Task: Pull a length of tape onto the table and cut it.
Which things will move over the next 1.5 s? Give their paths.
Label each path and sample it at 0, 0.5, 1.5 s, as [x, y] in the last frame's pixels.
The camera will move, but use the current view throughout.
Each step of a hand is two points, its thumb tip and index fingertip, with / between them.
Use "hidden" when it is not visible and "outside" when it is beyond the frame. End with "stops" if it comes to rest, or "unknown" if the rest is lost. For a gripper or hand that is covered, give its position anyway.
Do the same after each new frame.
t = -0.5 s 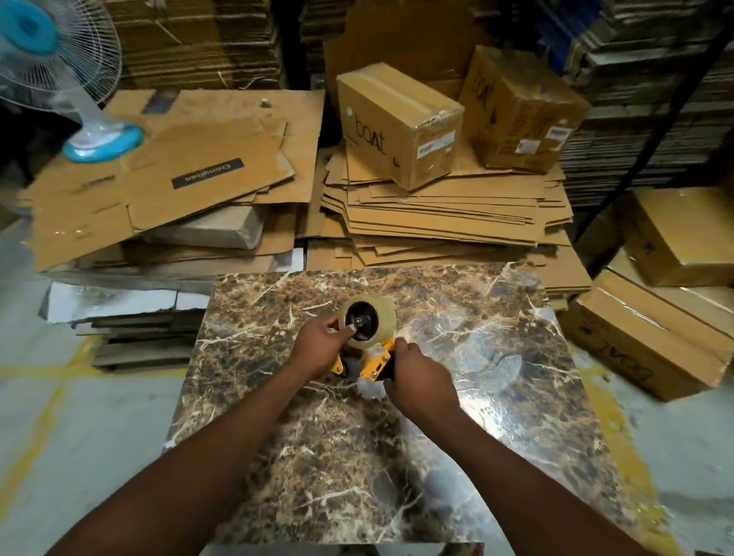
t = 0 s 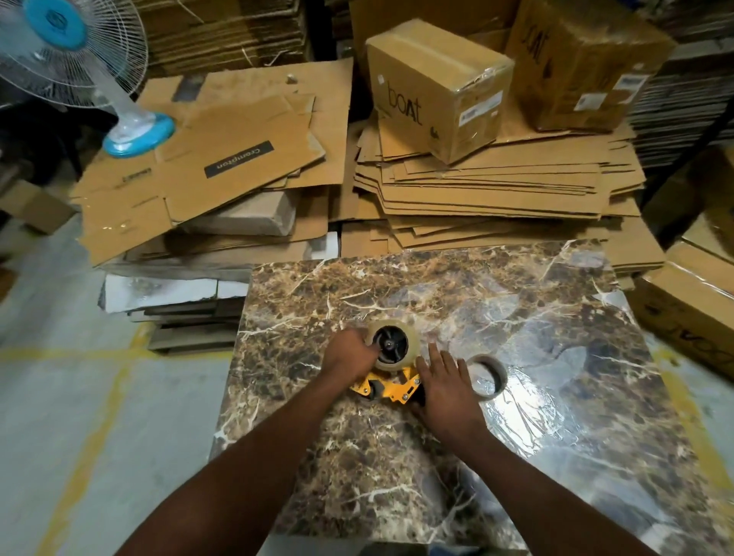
left hand: [378, 341]/[370, 337] [384, 352]/[375, 351] [400, 319]/[390, 279]
right hand: [410, 401]/[421, 356] [411, 403]/[425, 356] [409, 342]/[440, 295]

